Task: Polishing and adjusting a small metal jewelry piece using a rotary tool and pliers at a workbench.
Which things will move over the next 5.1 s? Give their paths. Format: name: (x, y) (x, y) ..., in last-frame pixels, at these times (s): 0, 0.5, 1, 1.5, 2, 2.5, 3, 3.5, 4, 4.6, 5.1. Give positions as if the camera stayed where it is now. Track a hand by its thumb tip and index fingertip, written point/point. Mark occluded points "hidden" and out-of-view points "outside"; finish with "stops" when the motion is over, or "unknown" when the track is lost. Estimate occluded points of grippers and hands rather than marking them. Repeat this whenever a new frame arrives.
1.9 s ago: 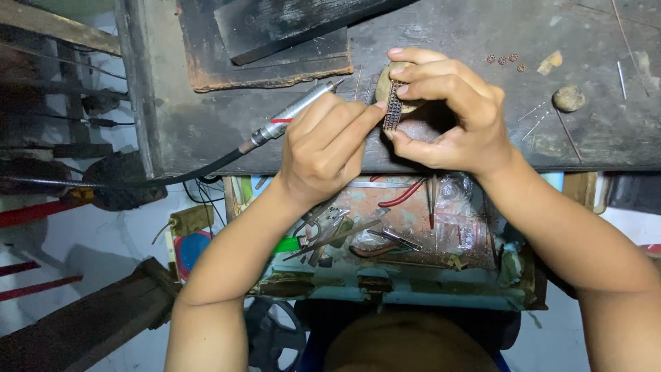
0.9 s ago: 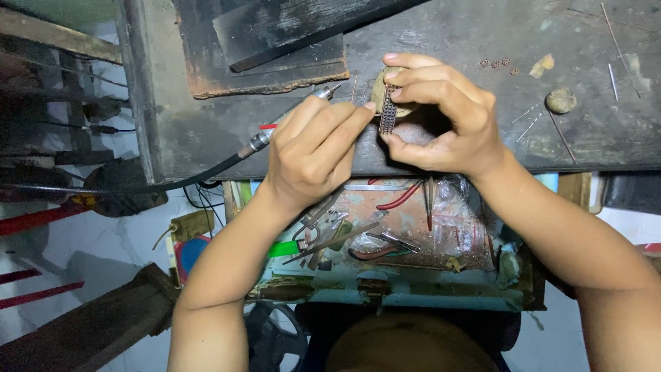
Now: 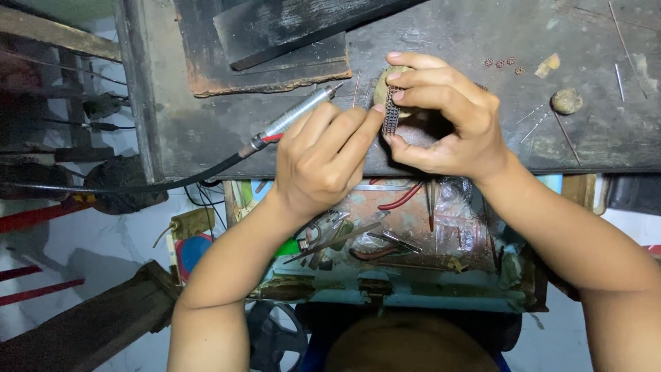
small silver pliers: (397, 242) (397, 242) (397, 242) (397, 242) (384, 202) (361, 124) (352, 125) (359, 122) (361, 121) stops
left hand: (361, 125)/(378, 108) (356, 120)/(378, 110) (359, 121)/(380, 107) (357, 121)/(373, 111) (400, 241)/(403, 247) (365, 144)/(362, 115) (359, 142)/(356, 122) (362, 140)/(359, 120) (356, 135)/(357, 117) (361, 139)/(358, 122) (367, 140)/(362, 125)
right hand: (385, 125)/(398, 99) (384, 126)/(399, 100) (383, 128)/(401, 102) (381, 128)/(399, 98) (380, 129)/(398, 96) (377, 125)/(397, 95) stops

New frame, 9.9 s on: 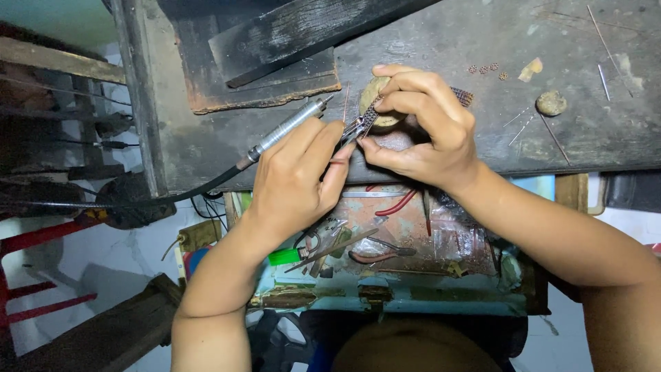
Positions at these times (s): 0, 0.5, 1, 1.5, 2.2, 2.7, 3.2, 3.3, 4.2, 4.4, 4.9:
small silver pliers: (350, 132) (349, 132) (347, 132) (347, 132) (349, 131) (338, 151) (381, 213) stops
left hand: (346, 145)/(344, 133) (344, 145)/(341, 131) (344, 147)/(341, 132) (346, 146)/(343, 134) (341, 142)/(342, 136) (341, 162)/(335, 139) (335, 145)/(355, 116) (339, 133)/(347, 107) (337, 127)/(361, 115) (346, 129)/(364, 116) (350, 128)/(366, 115)
right hand: (356, 136)/(380, 107) (356, 136)/(382, 107) (356, 136)/(382, 107) (356, 136)/(382, 107) (356, 135)/(382, 106) (355, 137)/(381, 106) (372, 135)/(384, 111) stops

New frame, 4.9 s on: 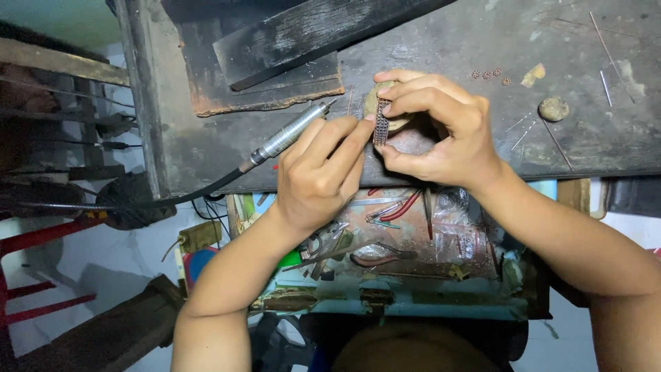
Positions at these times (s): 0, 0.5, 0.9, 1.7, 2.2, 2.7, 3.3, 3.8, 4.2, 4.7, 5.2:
left hand: (354, 134)/(370, 121) (360, 133)/(369, 121) (361, 135)/(369, 120) (358, 136)/(369, 121) (354, 131)/(369, 121) (353, 132)/(368, 121) (346, 134)/(363, 119) (347, 138)/(362, 120) (351, 138)/(359, 122) (341, 134)/(361, 124) (352, 134)/(362, 124)

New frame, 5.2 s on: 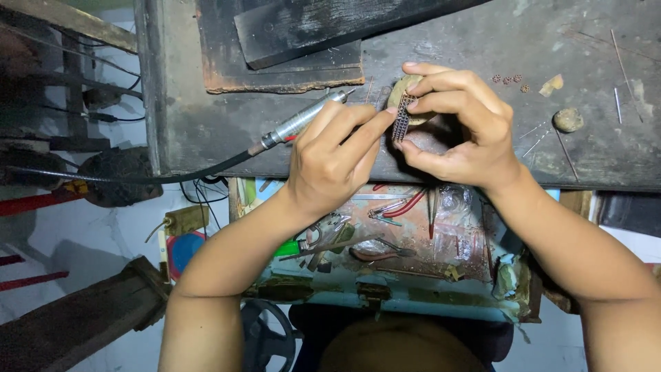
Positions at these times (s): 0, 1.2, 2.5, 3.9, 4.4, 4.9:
small silver pliers: (385, 214) (385, 214) hidden (367, 115) (372, 115) (376, 114)
left hand: (378, 122)/(390, 112) (379, 117)/(395, 114) (391, 209)/(403, 210) (368, 130)/(376, 97) (368, 124)/(376, 97) (371, 121)/(377, 95)
right hand: (394, 136)/(415, 109) (395, 133)/(414, 107) (391, 134)/(416, 102) (400, 108)/(400, 96) stops

